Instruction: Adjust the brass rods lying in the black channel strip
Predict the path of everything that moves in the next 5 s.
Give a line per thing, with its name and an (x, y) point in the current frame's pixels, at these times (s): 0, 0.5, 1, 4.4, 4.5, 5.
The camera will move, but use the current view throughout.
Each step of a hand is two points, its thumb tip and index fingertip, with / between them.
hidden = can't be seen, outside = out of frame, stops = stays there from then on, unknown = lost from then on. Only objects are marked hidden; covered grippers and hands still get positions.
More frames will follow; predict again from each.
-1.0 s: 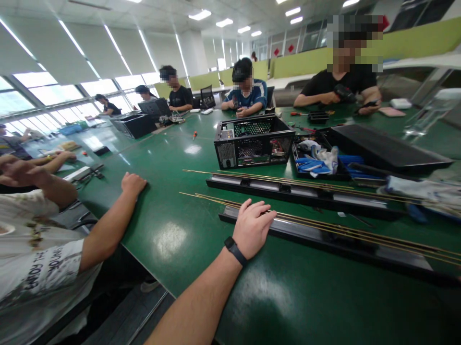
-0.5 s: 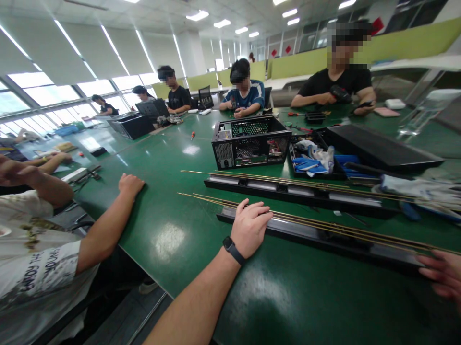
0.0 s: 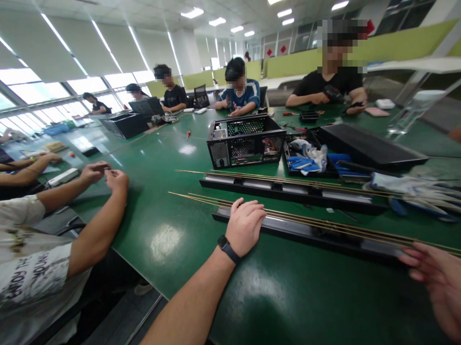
long thin brass rod: (294, 219) (285, 219) (278, 217) (251, 211) (251, 211) (264, 214)
left hand: (264, 216)/(269, 216) (264, 216)/(269, 216) (262, 215)/(268, 216) (256, 214)/(260, 215) (257, 214)/(261, 216) (259, 216)/(264, 214)
right hand: (414, 246)/(412, 248) (402, 243)/(402, 241) (374, 245)/(384, 226) unknown

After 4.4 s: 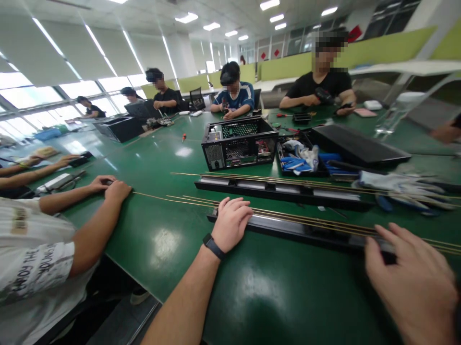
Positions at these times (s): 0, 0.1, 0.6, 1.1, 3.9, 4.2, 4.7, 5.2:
long thin brass rod: (245, 212) (245, 212) (258, 214) (277, 218) (306, 225) (308, 224) (321, 227) (327, 228)
left hand: (249, 214)/(253, 215) (250, 214)/(255, 216) (253, 216)/(257, 214) (255, 217)/(256, 208) stops

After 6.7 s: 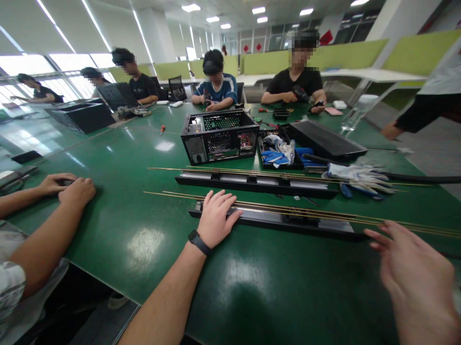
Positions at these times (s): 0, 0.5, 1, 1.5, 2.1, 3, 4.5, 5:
long thin brass rod: (293, 213) (294, 213) (291, 215) (273, 213) (258, 209) (241, 207) hidden hidden
right hand: (382, 227)/(386, 224) (356, 220)/(358, 219) (351, 218)/(351, 220) (335, 220)/(332, 217) (341, 220)/(340, 219) (332, 219)/(329, 217) unknown

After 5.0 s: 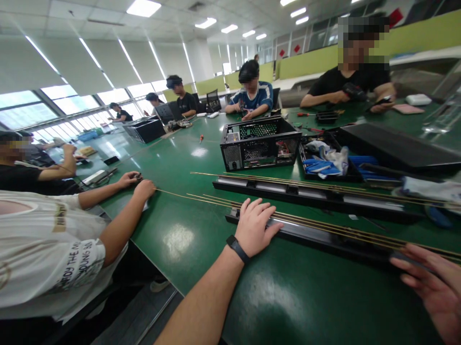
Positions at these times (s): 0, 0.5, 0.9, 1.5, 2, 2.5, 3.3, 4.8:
long thin brass rod: hidden (258, 214) (269, 217) (282, 222) (309, 227) (333, 234) (329, 231) (321, 229)

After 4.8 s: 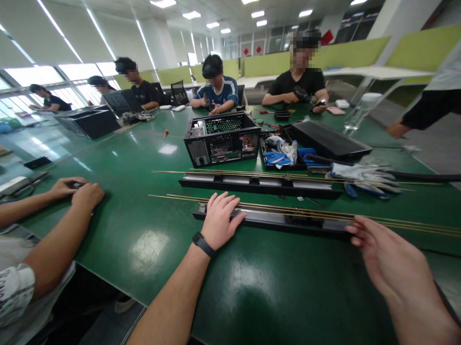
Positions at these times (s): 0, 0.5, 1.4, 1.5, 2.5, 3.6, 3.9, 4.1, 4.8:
long thin brass rod: (277, 212) (279, 214) (277, 213) (278, 213) (284, 215) (267, 210) (262, 209) (258, 210) (256, 209)
right hand: (359, 221)/(359, 220) (362, 222)/(366, 220) (369, 220)/(370, 220) (369, 220)/(371, 220) (345, 219)/(340, 218) (358, 219)/(354, 220) (351, 220)/(345, 219) (349, 220)/(342, 219) (353, 220)/(346, 218)

